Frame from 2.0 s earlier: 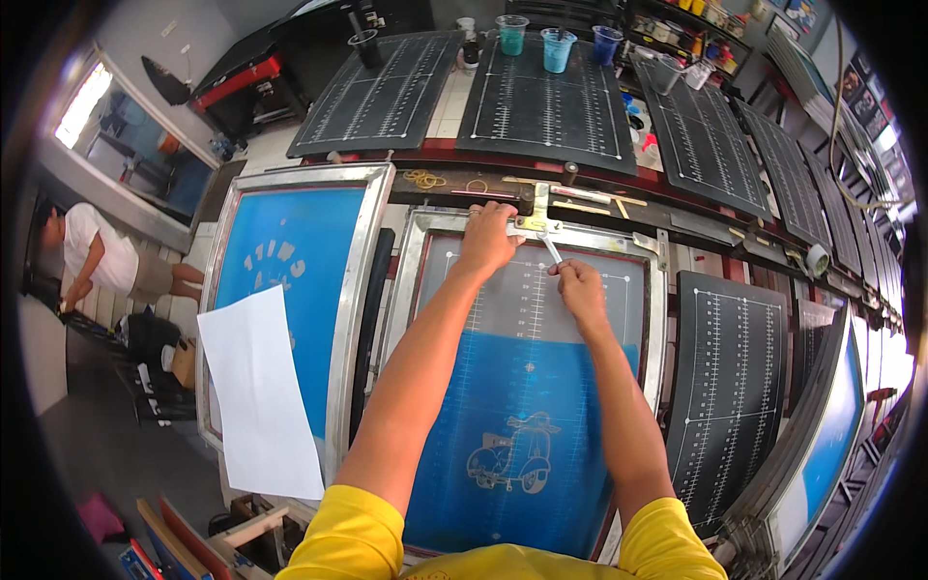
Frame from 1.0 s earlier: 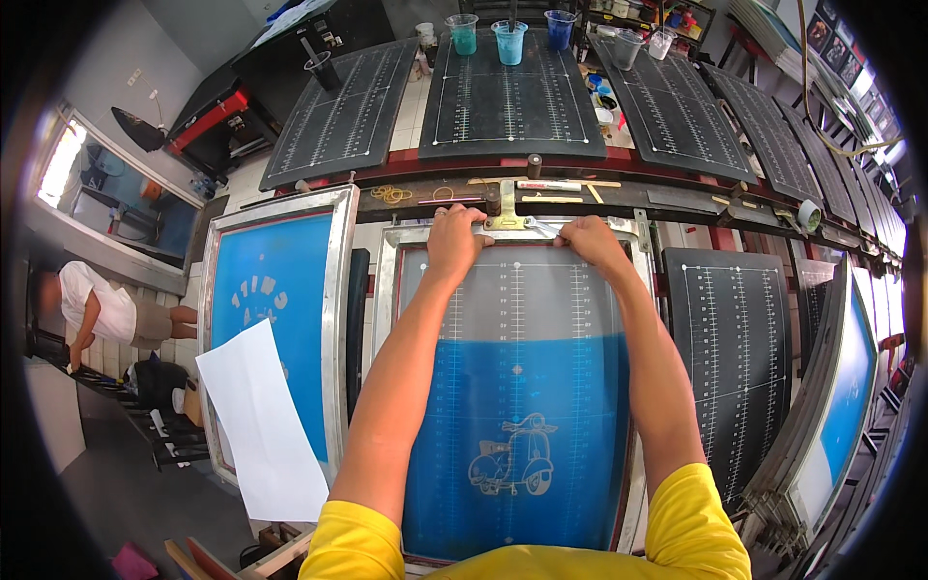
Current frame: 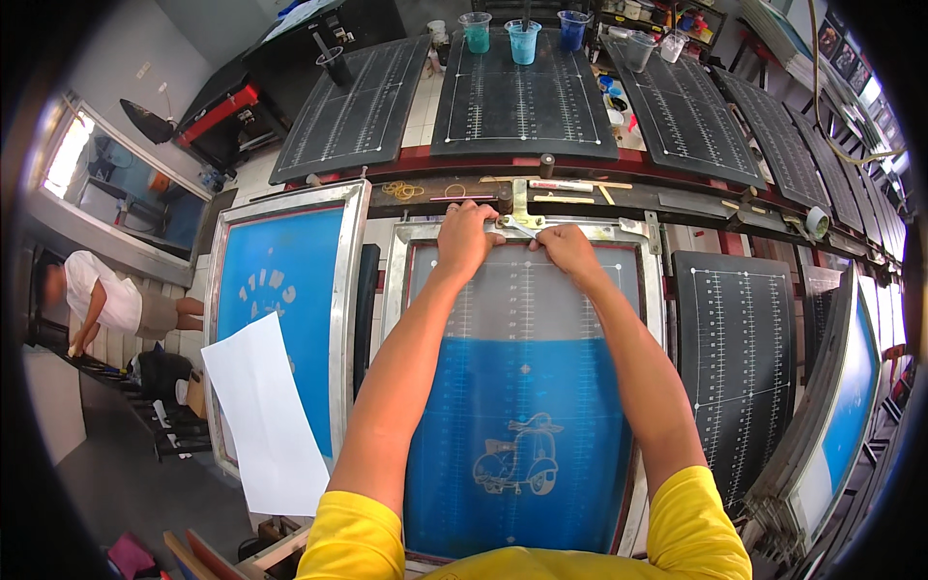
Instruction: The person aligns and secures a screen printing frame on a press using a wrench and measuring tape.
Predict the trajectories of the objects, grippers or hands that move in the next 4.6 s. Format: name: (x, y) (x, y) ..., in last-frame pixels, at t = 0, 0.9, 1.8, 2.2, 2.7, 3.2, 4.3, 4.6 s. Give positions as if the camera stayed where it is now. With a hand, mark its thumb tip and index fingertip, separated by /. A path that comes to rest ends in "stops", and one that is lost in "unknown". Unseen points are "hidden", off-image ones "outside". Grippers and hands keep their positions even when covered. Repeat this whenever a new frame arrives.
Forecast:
small silver wrench: (523, 231) (522, 240) (515, 230) (510, 237) (519, 228) (520, 222) (554, 233) (557, 232)
right hand: (541, 238)/(534, 250) (530, 253)/(520, 264) (531, 233)/(525, 247) (524, 248)/(513, 260) (536, 230)/(534, 244) (530, 217)/(537, 231) (571, 240)/(563, 252) (576, 236)/(569, 250)

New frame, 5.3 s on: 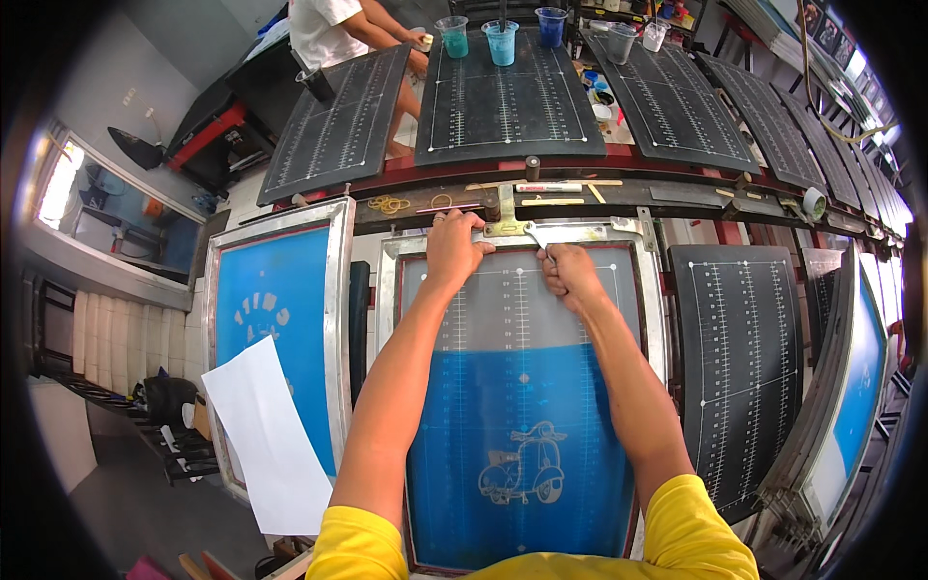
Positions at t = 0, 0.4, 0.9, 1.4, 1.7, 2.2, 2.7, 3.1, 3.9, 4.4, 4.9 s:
small silver wrench: (539, 241) (533, 243) (508, 241) (504, 246) (495, 244) (510, 244) (509, 229) (507, 229) (510, 236) (551, 236) (549, 229)
right hand: (549, 248)/(540, 256) (538, 255)/(527, 260) (522, 247)/(515, 261) (510, 248)/(503, 258) (499, 254)/(486, 259) (523, 252)/(514, 266) (519, 226)/(527, 239) (523, 229)/(526, 240) (531, 245)/(528, 255) (568, 243)/(565, 254) (563, 230)/(564, 241)

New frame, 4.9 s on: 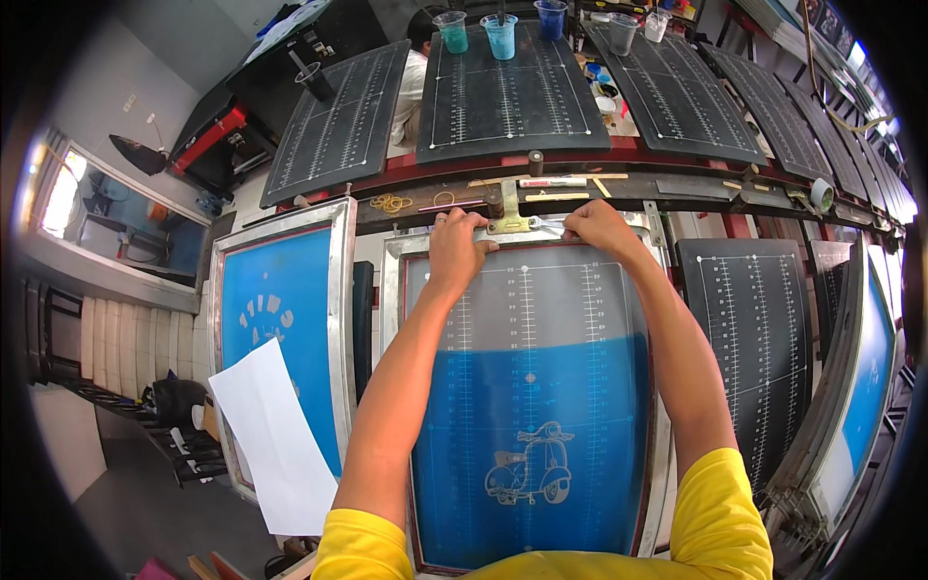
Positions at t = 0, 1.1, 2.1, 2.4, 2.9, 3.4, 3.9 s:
small silver wrench: (554, 225) (533, 239) (510, 238) (506, 244) (530, 250) (730, 394) (733, 418)
blue printing screen frame with scooter design: (529, 390) (529, 390) (531, 390) (533, 393) (531, 390) (529, 421) (527, 417)
left hand: (492, 247)/(483, 224) (493, 246)/(482, 223) (493, 246)/(484, 222) (496, 247)/(485, 224) (495, 243)/(485, 220) (416, 386)/(401, 363) (386, 500)/(388, 491)
right hand: (568, 225)/(569, 237) (551, 244)/(550, 256) (521, 244)/(519, 255) (515, 253)/(510, 260) (539, 263)/(527, 273) (732, 408)/(736, 402) (724, 435)/(725, 426)

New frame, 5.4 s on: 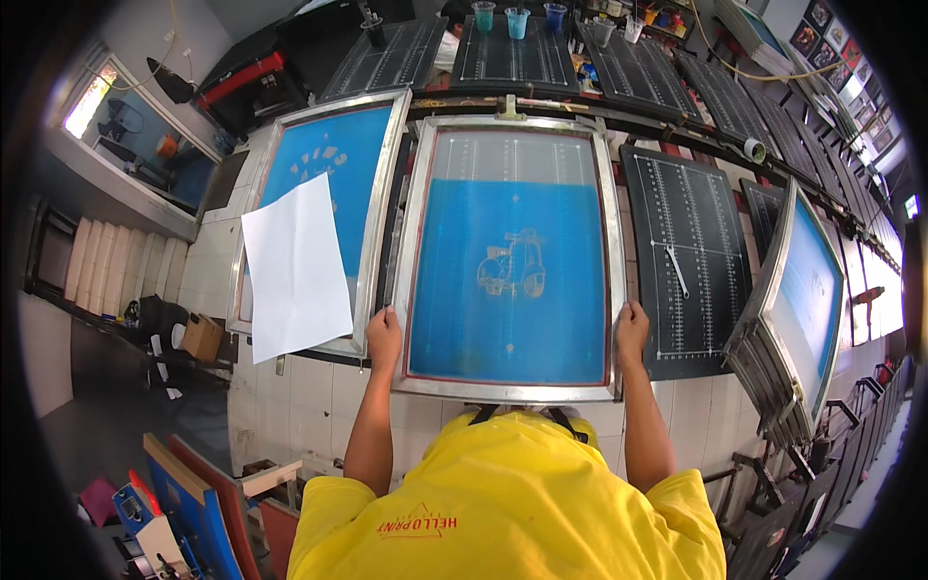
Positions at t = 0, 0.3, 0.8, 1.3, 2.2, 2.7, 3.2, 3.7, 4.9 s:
small silver wrench: (676, 268) (676, 268) (676, 268) (676, 268) (676, 265) (675, 281) (624, 162) (612, 150) (613, 153)
left hand: (390, 307)/(393, 319) (390, 311)/(395, 322) (387, 315)/(394, 319) (391, 318)/(398, 324) (388, 317)/(394, 315) (387, 303)/(389, 302) (391, 255)/(389, 261) (390, 259)/(391, 267) (390, 269)/(396, 277)
right hand: (628, 306)/(627, 300) (631, 307)/(629, 303) (628, 314)/(622, 316) (630, 315)/(628, 308) (672, 288)/(679, 286) (672, 278)/(677, 280) (632, 169)/(631, 180) (622, 154)/(622, 164) (616, 158)/(618, 172)

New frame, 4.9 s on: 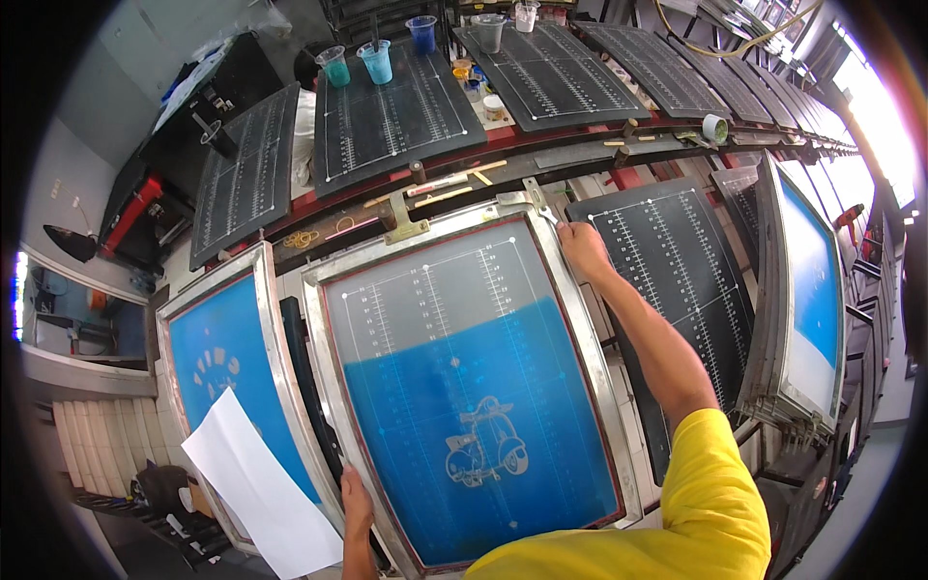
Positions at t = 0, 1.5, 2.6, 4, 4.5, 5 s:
small silver wrench: (555, 220) (463, 235) (440, 225) (437, 246) stops
left hand: (349, 467)/(359, 460) (345, 469)/(359, 466) (349, 469)/(364, 482) (352, 461)/(371, 469) stops
right hand: (561, 225)/(566, 237) (469, 237)/(473, 249) (450, 225)/(459, 232) (439, 240)/(428, 249) stops

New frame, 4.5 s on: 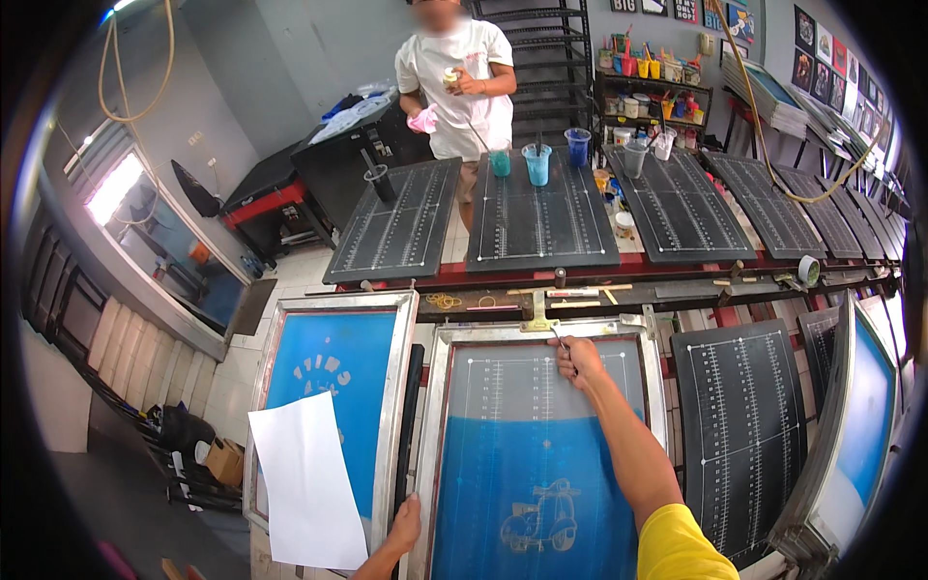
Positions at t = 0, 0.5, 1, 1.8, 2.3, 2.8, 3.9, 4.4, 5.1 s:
small silver wrench: (561, 342) (561, 343) (558, 339) (554, 339) (540, 346) (541, 339) stops
right hand: (564, 340)/(552, 344) (565, 339)/(554, 343) (563, 339)/(556, 345) (558, 341)/(551, 344) (543, 343)/(536, 352) (541, 336)/(542, 349) (548, 337)/(535, 351) (547, 336)/(533, 349) (546, 337)/(544, 348)

